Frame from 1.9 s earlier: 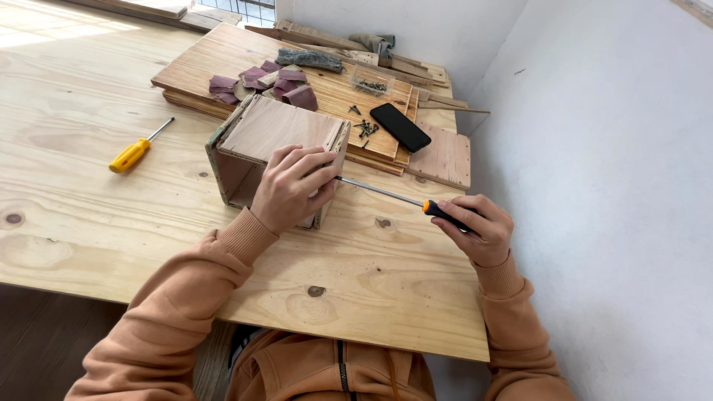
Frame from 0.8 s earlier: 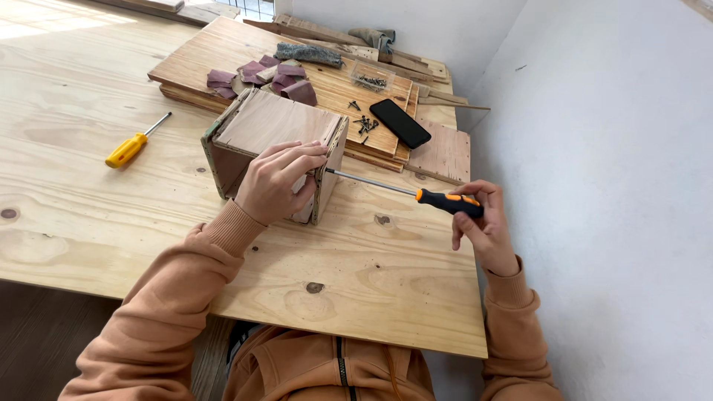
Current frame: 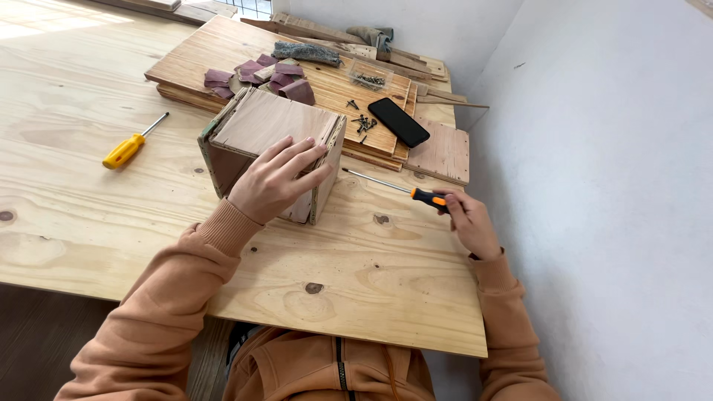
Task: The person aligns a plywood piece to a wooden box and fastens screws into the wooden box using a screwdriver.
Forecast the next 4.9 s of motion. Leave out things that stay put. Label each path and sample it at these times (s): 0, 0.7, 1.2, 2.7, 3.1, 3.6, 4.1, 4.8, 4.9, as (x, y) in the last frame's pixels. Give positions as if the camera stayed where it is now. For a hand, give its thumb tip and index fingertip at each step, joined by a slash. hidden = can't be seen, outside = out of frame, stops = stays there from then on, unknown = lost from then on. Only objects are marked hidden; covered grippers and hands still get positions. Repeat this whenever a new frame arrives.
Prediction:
plywood box: (272, 154) (268, 152) (264, 140) (264, 167) (289, 166) (300, 138) (290, 176) (298, 160) (298, 160)
small dark screw: hidden hidden hidden (356, 179) hidden hidden hidden (356, 210) (354, 211)
left hand: (309, 168)/(332, 165) (310, 158)/(333, 158) (214, 111)/(215, 90) (232, 112)/(237, 112) (259, 115)/(247, 110) (258, 146)/(256, 160) (318, 236)/(324, 225) (350, 213)/(354, 181) (351, 216)/(355, 181)
right hand: (453, 193)/(438, 188) (367, 153)/(364, 143) (368, 140)/(369, 141) (357, 170)/(349, 172) (363, 172)/(355, 173) (386, 135)/(380, 136) (376, 135)/(370, 136) (361, 213)/(359, 205) (359, 218)/(356, 209)

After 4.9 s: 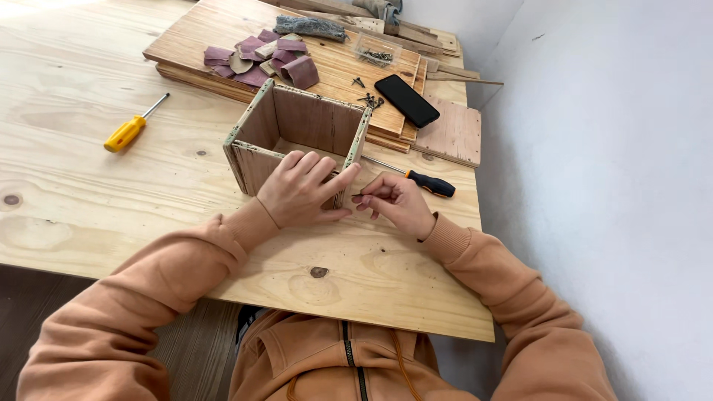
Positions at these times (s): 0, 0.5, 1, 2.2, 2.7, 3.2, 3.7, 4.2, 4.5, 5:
plywood box: (297, 141) (298, 143) (294, 143) (294, 141) (293, 141) (293, 141) (281, 135) stops
black and orange screwdriver: (410, 175) (410, 175) (404, 173) (441, 213) (436, 213) (435, 218) (427, 204) (423, 204) stops
small dark screw: (356, 195) (348, 201) (348, 199) (348, 200) (348, 198) (347, 199) (339, 187) stops
left hand: (353, 199)/(357, 163) (355, 214)/(358, 164) (354, 208)/(355, 159) (345, 211)/(351, 165) (343, 210)/(344, 169) (343, 210)/(344, 169) (339, 198)/(331, 160) stops
right hand: (362, 202)/(360, 193) (353, 203)/(351, 197) (380, 191)/(379, 165) (468, 218)/(464, 210) (466, 218)/(461, 209) (465, 230)/(475, 207) (455, 218)/(462, 194) (453, 217)/(458, 193) (464, 198)/(458, 188) (466, 200)/(456, 194)

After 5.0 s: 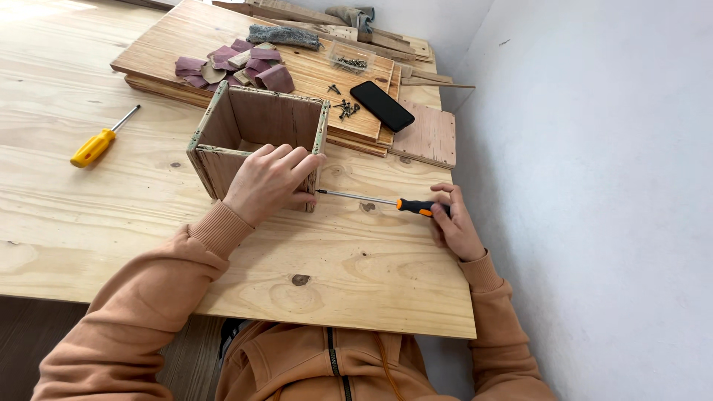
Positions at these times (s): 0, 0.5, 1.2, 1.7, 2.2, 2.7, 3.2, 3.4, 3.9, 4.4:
right hand: (445, 200)/(435, 194) (433, 213)/(435, 193) (429, 215)/(434, 193) (435, 205)/(430, 196) (428, 216)/(433, 202) (435, 206)/(427, 206) (433, 205)/(427, 219) (427, 214)/(429, 206) (423, 214)/(426, 204) (430, 196)/(430, 196)

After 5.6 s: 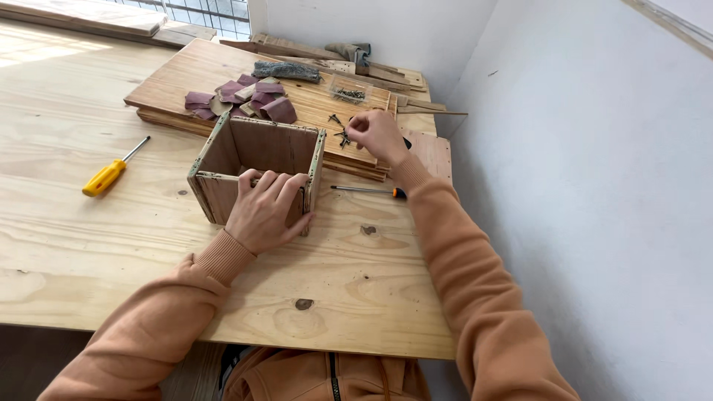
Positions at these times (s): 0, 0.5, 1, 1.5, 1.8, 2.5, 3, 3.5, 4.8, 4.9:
black and orange screwdriver: (396, 193) (396, 193) (396, 193) (392, 186) (399, 189) (405, 212) stops
small dark screw: (346, 129) (316, 202) (316, 199) (314, 199) (316, 200) (321, 203) (320, 202) (313, 203) stops
left hand: (308, 214)/(305, 175) (307, 208)/(304, 186) (307, 207)/(303, 186) (310, 207)/(311, 178) (315, 204)/(319, 197) (319, 205)/(314, 201) (317, 204)/(316, 200) (305, 208)/(295, 186) stops
right hand: (347, 135)/(348, 138) (324, 207)/(321, 202) (318, 203)/(320, 201) (406, 195)/(399, 182) (414, 199)/(413, 185) (426, 218)/(423, 205) (427, 218)/(426, 205) (453, 205)/(448, 190) (449, 214)/(447, 198) (438, 224)/(446, 197)

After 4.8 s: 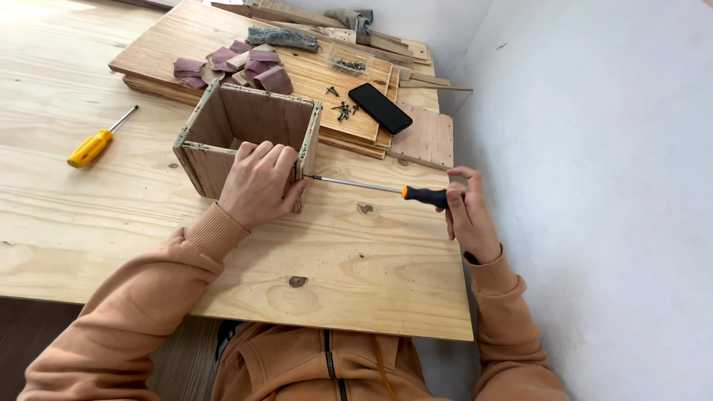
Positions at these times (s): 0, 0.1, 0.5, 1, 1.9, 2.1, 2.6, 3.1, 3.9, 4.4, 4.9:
plywood box: (248, 143) (248, 142) (248, 143) (248, 141) (248, 142) (248, 144) (234, 139) stops
black and orange screwdriver: (405, 193) (405, 192) (403, 190) (400, 184) (399, 190) (398, 189) (385, 186) (380, 193) (378, 191) stops
small dark screw: (311, 177) (310, 177) (310, 175) (309, 175) (309, 175) (308, 175) (293, 171) (291, 170) stops
left hand: (305, 184)/(291, 162) (303, 184)/(291, 162) (303, 185)/(293, 163) (304, 184)/(292, 162) (305, 186)/(293, 164) (301, 185)/(290, 164) (287, 181)/(276, 159) stops
right hand: (452, 191)/(451, 175) (441, 201)/(450, 173) (455, 185)/(447, 181) (438, 181)/(437, 168) (445, 183)/(436, 177) (442, 185)/(435, 175) (435, 186)/(423, 180) (421, 193)/(419, 180) (425, 198)/(420, 185) (414, 196)/(409, 189) (414, 199)/(415, 187)

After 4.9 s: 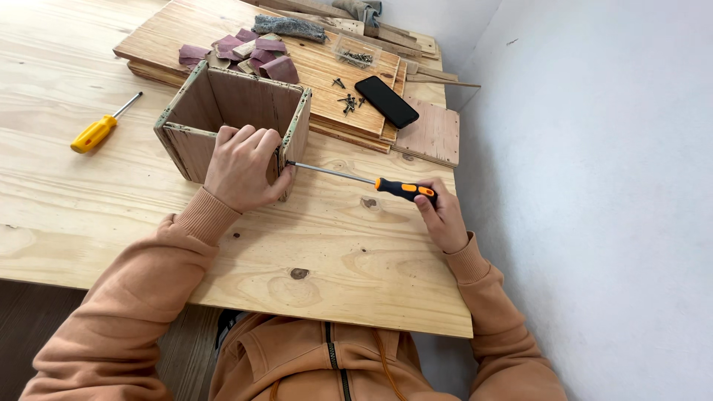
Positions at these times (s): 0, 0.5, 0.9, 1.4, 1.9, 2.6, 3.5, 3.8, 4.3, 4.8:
small dark screw: hidden hidden hidden hidden hidden hidden hidden hidden (369, 121) (310, 184)
left hand: (287, 172)/(276, 150) (287, 170)/(275, 149) (288, 171)/(277, 149) (287, 172)/(277, 146) (288, 173)/(276, 146) (288, 173)/(276, 146) (287, 171)/(270, 143) (286, 174)/(269, 143) (292, 170)/(268, 142) (301, 157)/(268, 131)
right hand: (417, 195)/(418, 184) (419, 197)/(422, 182) (415, 192)/(409, 202) (413, 196)/(409, 195) (408, 203)/(407, 189) (404, 206)/(406, 193) (400, 196)/(407, 186) (373, 114)/(368, 105) (365, 119)/(367, 116) (315, 188)/(320, 186)

